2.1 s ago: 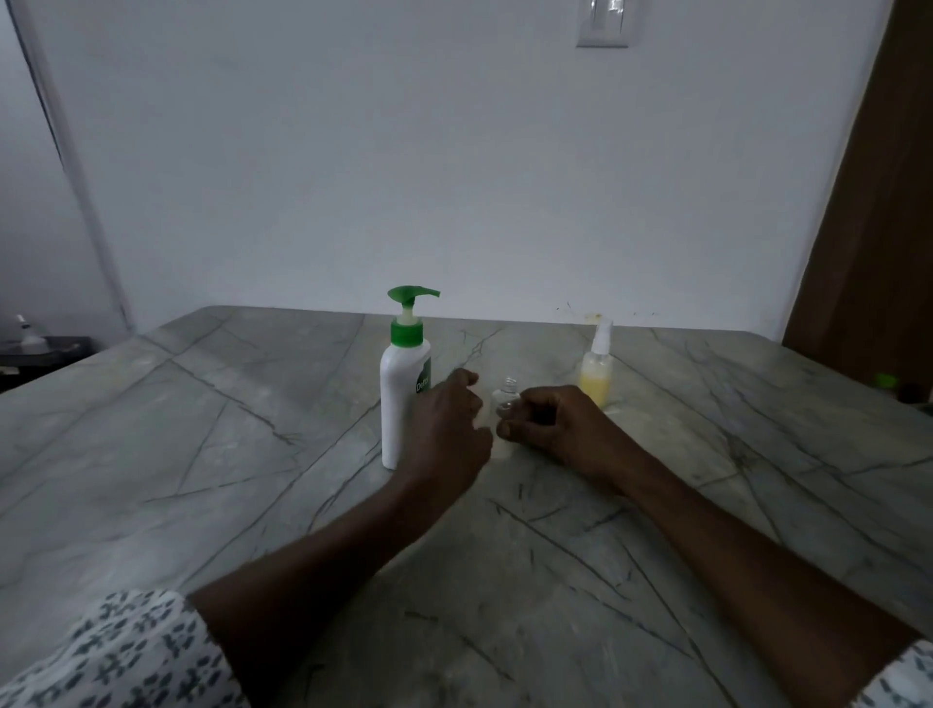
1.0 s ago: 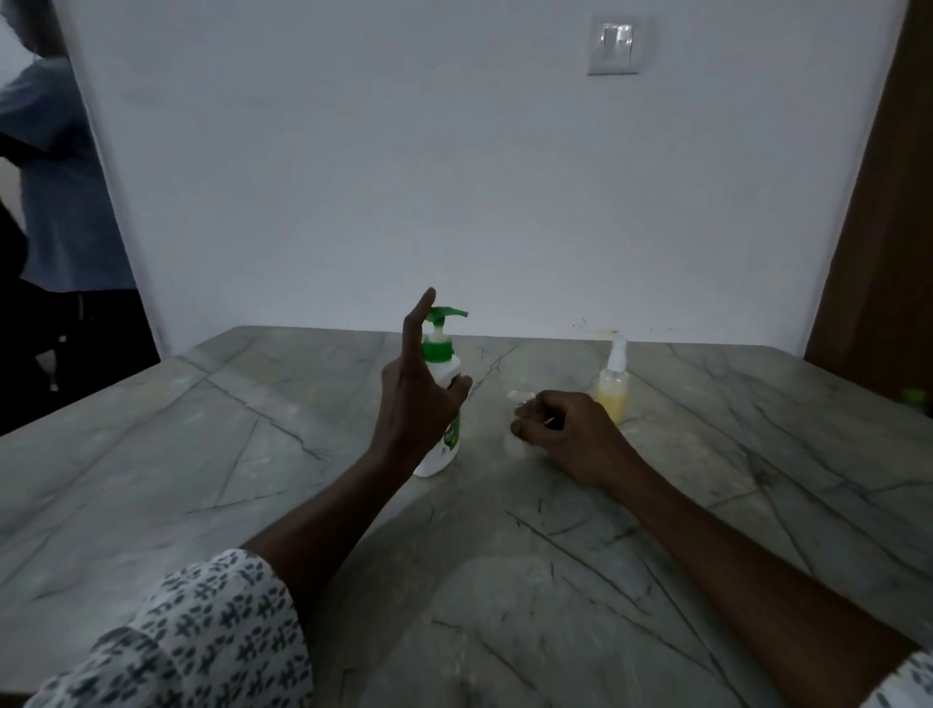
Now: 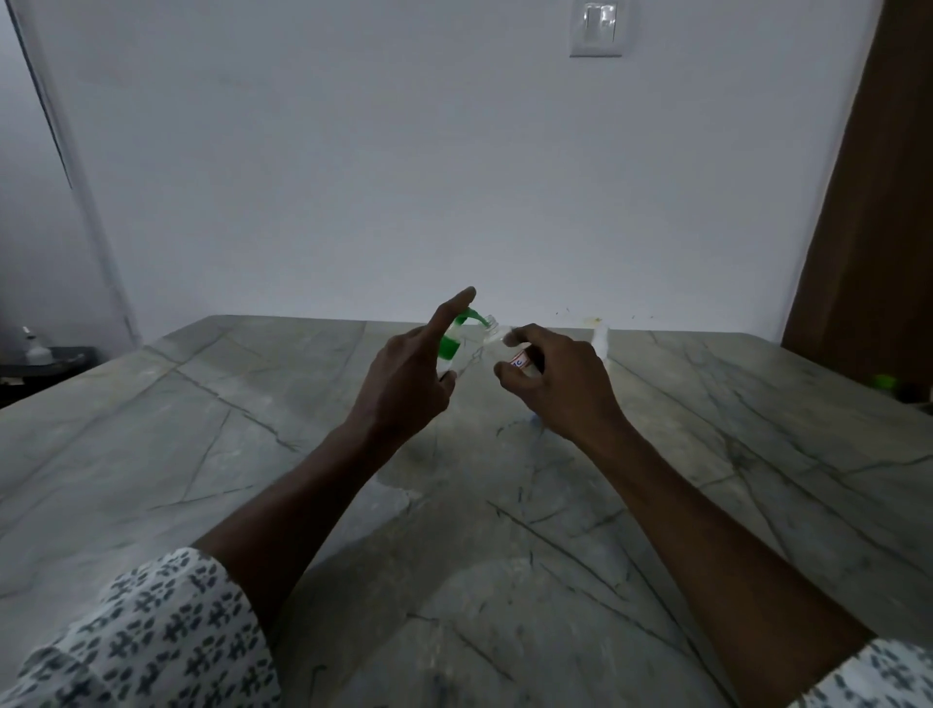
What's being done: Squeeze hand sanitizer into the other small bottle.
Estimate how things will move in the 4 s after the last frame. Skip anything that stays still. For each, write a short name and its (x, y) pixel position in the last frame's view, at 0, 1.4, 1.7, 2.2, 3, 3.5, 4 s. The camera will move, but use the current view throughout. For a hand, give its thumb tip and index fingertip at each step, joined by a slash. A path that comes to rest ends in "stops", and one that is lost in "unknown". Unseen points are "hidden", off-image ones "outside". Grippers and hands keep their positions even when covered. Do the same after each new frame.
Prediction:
left hand: (454, 377)/(464, 284) (448, 378)/(461, 288) (447, 374)/(463, 294) (452, 371)/(455, 282) (449, 370)/(457, 295) (451, 370)/(461, 303) (451, 370)/(461, 307)
right hand: (496, 362)/(506, 338) (496, 368)/(496, 354) (492, 365)/(492, 351) (487, 356)/(488, 343) (487, 357)/(488, 344) (489, 365)/(491, 351) (497, 365)/(493, 349)

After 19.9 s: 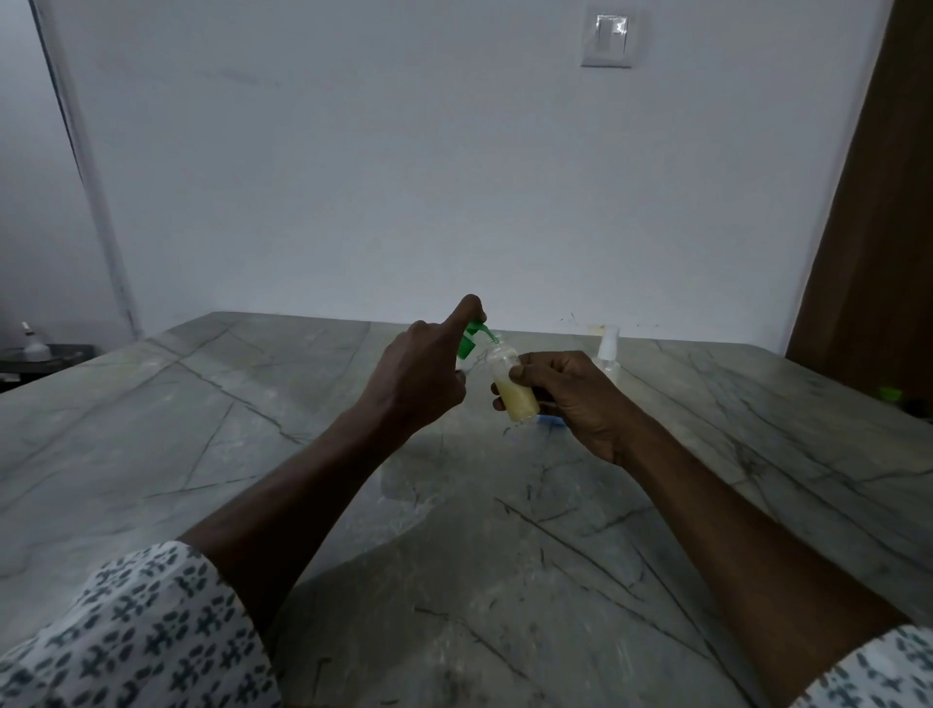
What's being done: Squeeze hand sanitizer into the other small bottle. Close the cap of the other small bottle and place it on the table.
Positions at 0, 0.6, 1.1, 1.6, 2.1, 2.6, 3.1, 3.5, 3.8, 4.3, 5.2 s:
white sanitizer bottle with green pump: (443, 378) (445, 378) (445, 380) (446, 380) (444, 378) (444, 376) (420, 374) stops
small clear bottle: (513, 382) (515, 381) (515, 378) (511, 382) (509, 383) (511, 373) (513, 384) (510, 400) (509, 406) (501, 412) (499, 410)
blue spray cap with tube: (553, 419) (553, 419) (553, 419) (553, 419) (553, 419) (553, 419) (553, 419) hidden hidden hidden (588, 281)
left hand: (463, 373)/(477, 315) (464, 372)/(480, 312) (463, 375)/(483, 304) (463, 373)/(481, 308) (463, 372)/(478, 318) (469, 373)/(477, 293) (456, 354)/(397, 277) (468, 339)/(366, 268) (484, 366)/(484, 340) (516, 439)/(497, 402) (518, 436)/(493, 405)
right hand: (513, 369)/(497, 368) (515, 367)/(501, 366) (518, 364)/(504, 362) (513, 370)/(499, 365) (510, 372)/(496, 367) (517, 363)/(501, 358) (513, 382)/(505, 372) (508, 401)/(508, 389) (507, 408)/(504, 395) (508, 415)/(501, 392) (580, 299)/(582, 279)

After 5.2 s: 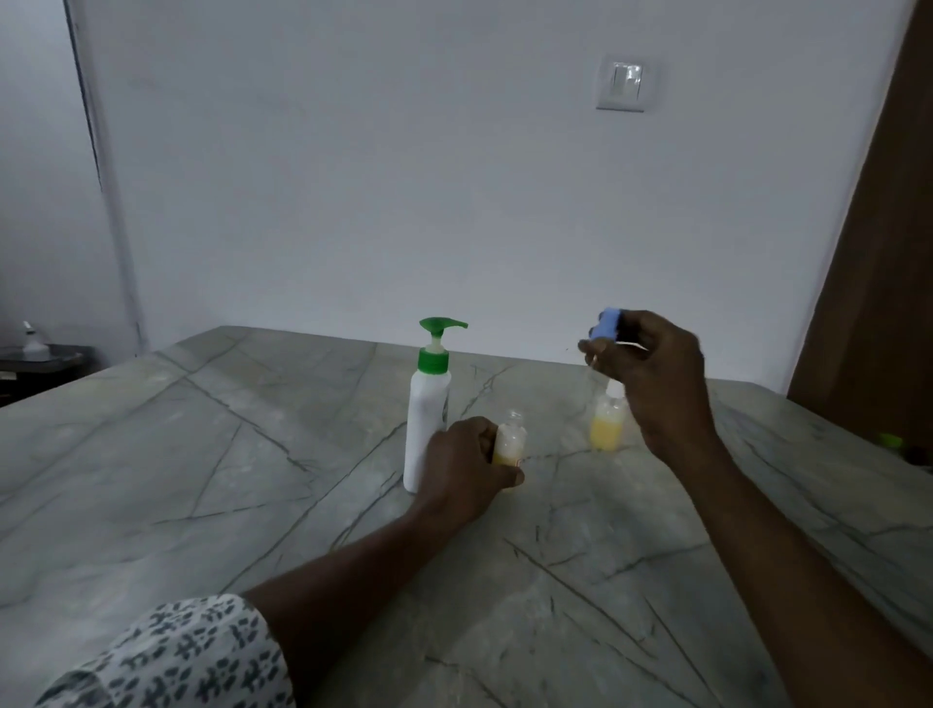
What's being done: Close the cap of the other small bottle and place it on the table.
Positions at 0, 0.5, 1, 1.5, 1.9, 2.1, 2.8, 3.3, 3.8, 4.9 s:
blue spray cap with tube: (605, 327) (581, 343) (525, 379) (515, 404) stops
right hand: (595, 342)/(598, 322) (567, 353)/(569, 341) (519, 395)/(521, 366) (516, 418)/(515, 391) (506, 420)/(508, 393) (510, 411)/(509, 413) (518, 410)/(518, 403) (511, 415)/(510, 402) (518, 414)/(512, 395) (508, 419)/(507, 420)

